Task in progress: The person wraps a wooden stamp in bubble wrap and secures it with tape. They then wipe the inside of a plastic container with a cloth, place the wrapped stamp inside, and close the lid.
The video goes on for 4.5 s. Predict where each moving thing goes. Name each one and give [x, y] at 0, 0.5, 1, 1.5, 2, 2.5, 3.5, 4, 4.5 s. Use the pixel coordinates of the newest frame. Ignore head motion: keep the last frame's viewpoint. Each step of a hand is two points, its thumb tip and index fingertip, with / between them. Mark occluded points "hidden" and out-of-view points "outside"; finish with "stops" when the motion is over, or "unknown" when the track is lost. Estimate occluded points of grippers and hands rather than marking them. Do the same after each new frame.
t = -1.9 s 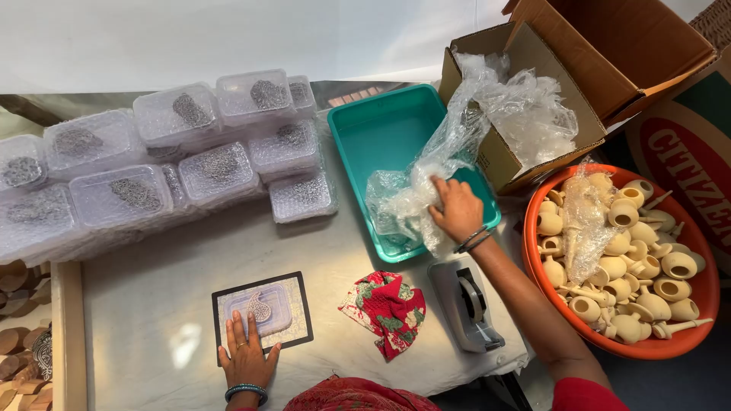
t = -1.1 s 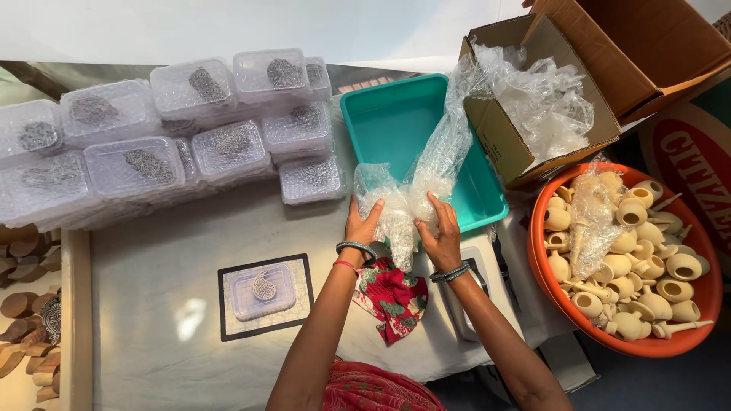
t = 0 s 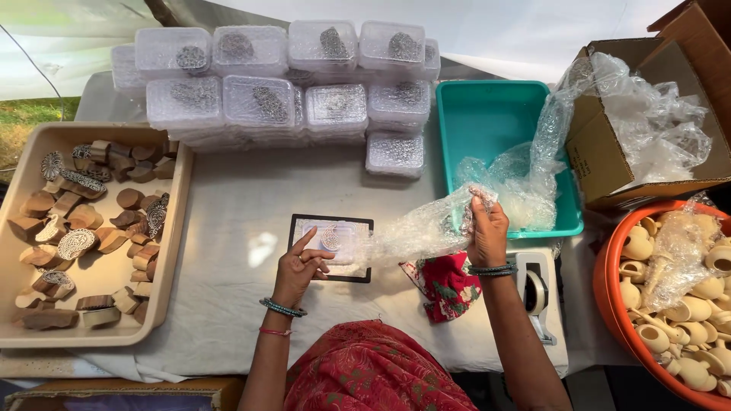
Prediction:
clear bubble wrap sheet: [420, 228] [329, 257] [275, 263] [288, 255] [293, 229] [288, 284] [337, 221] [325, 233] [335, 238]
left hand: [319, 259]/[312, 228] [307, 259]/[304, 242] [224, 259]/[244, 247] [224, 256]/[237, 264] [220, 235]/[226, 235] [307, 253]/[319, 236] [275, 269]/[285, 260] [274, 288]/[287, 277] [273, 291]/[286, 281]
right hand: [477, 199]/[476, 191] [309, 329]/[294, 292] [332, 249]/[349, 211] [341, 214]/[343, 219] [361, 244]/[364, 239] [333, 264]/[331, 253] [414, 255]/[404, 239] [365, 246]/[348, 213] [393, 288]/[391, 285]

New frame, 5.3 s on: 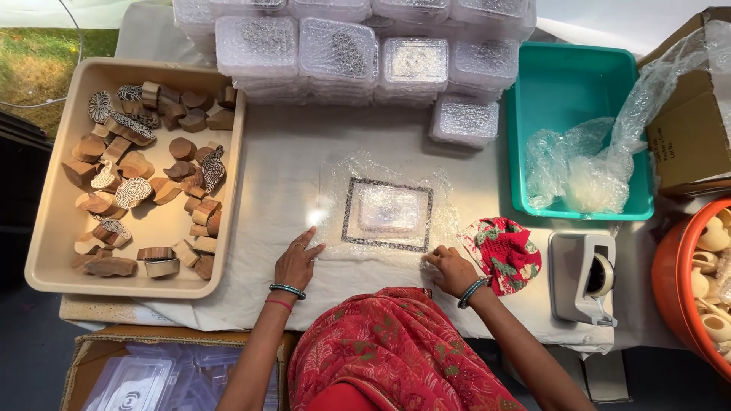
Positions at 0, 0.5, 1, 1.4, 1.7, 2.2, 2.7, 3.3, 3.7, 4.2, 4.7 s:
left hand: [312, 258]/[325, 246] [314, 262]/[314, 245] [389, 227]/[389, 196] [391, 228]/[391, 198] stops
right hand: [432, 269]/[429, 257] [375, 232]/[385, 195] [431, 201]/[422, 181] [427, 184]/[427, 179] [448, 178]/[444, 172] [407, 184]/[416, 183] [415, 161]/[416, 167] [383, 183]/[389, 187] [394, 186]/[393, 183] [391, 181]/[400, 187] [413, 165]/[416, 166]

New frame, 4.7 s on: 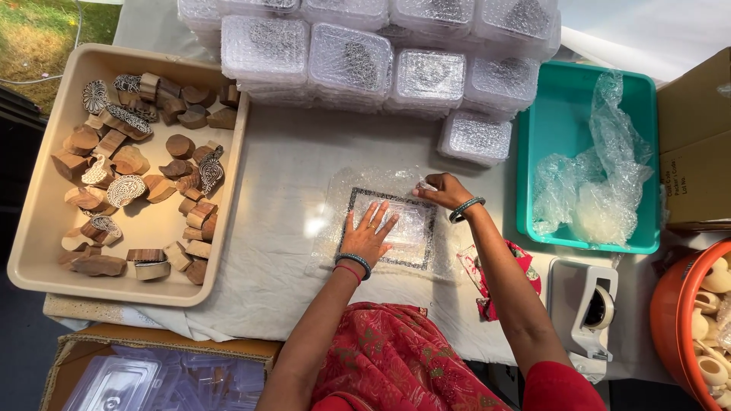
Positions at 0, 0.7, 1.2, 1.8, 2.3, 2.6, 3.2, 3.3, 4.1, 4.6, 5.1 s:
clear bubble wrap sheet: [388, 223] [392, 223] [392, 222] [396, 217] [400, 220] [396, 217] [399, 232] [401, 229] [399, 209] [396, 207] [392, 210]
left hand: [392, 247]/[398, 215] [388, 253]/[397, 213] [323, 249]/[298, 199] [398, 248]/[395, 199] [386, 250]/[395, 197] [382, 250]/[390, 193] [386, 228]/[375, 195] [380, 199]/[374, 203] [341, 220]/[322, 205] [340, 232]/[312, 212] [332, 221]/[332, 223]
right hand: [420, 180]/[423, 180] [449, 211]/[453, 200] [383, 224]/[399, 193] [399, 232]/[424, 194] [475, 231]/[492, 216] [398, 248]/[414, 197] [429, 224]/[436, 214] [444, 202]/[449, 209] [410, 264]/[425, 239] [419, 229]/[424, 231] [420, 228]/[426, 229]

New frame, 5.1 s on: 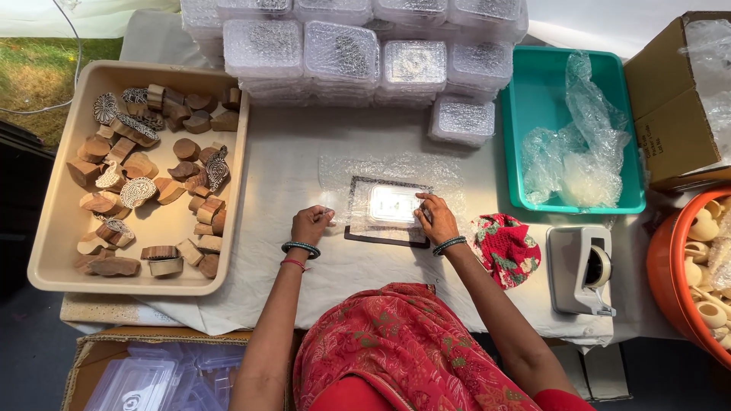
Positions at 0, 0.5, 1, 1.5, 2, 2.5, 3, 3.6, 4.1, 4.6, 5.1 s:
left hand: [332, 212]/[332, 215] [330, 207]/[325, 215] [324, 204]/[321, 194] [402, 244]/[405, 219] [398, 242]/[401, 217] [396, 244]/[402, 218] [396, 244]/[401, 220] [391, 241]/[398, 216] [373, 207]/[388, 195] [341, 209]/[336, 187] [353, 197]/[359, 197]
right hand: [416, 210]/[421, 212] [416, 210]/[421, 209] [415, 210]/[420, 208] [428, 203]/[433, 201] [406, 166]/[404, 149] [406, 166]/[407, 161] [411, 214]/[398, 202] [405, 221]/[396, 204] stops

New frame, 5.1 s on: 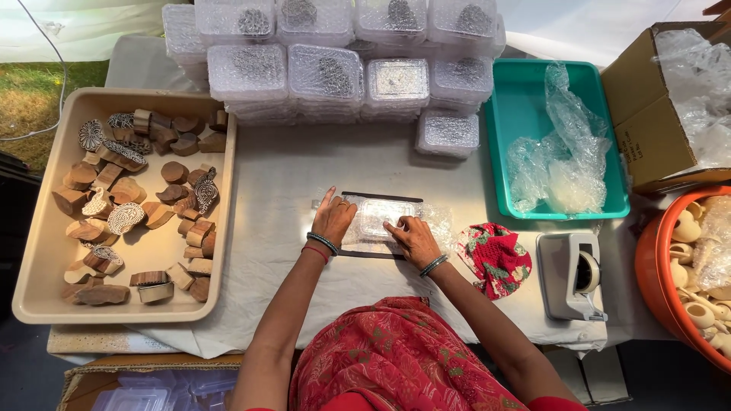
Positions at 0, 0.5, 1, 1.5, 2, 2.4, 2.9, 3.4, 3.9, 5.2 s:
left hand: [343, 214]/[348, 213] [309, 235]/[312, 238] [362, 241]/[370, 217] [362, 238]/[374, 228] [361, 239]/[372, 230] [363, 238]/[372, 229] [363, 239]/[373, 228] [373, 238]/[369, 207] [368, 226]/[369, 220] [361, 240]/[378, 227]
right hand: [396, 238]/[382, 223] [395, 238]/[382, 225] [397, 239]/[383, 225] [407, 242]/[396, 227] [447, 230]/[444, 220] [405, 229]/[406, 203] [391, 229]/[394, 204] [385, 239]/[397, 201] [395, 234]/[395, 205] [416, 249]/[406, 224]

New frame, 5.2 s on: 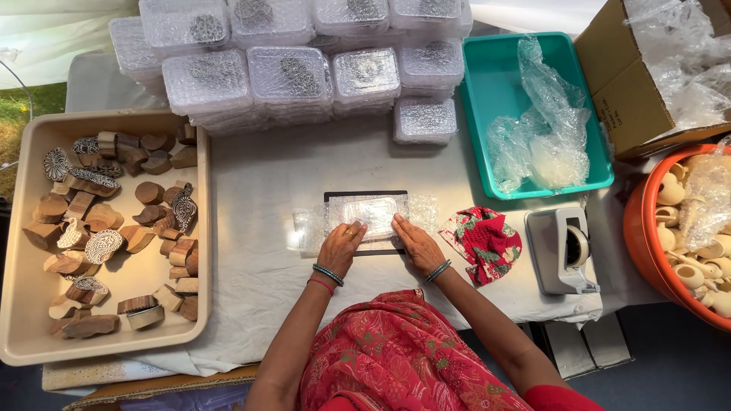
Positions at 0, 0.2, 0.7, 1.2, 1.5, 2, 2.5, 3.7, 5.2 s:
strip of clear tape: hidden hidden hidden [573, 278] [570, 281] [582, 298] [579, 310] [371, 224] hidden
right hand: [405, 243]/[393, 219] [397, 247]/[400, 218] [422, 256]/[426, 234] [580, 278]/[580, 280] [576, 284]/[575, 283] [587, 296]/[587, 300] [584, 302]/[585, 307] [377, 223]/[383, 225] [419, 226]/[428, 227]

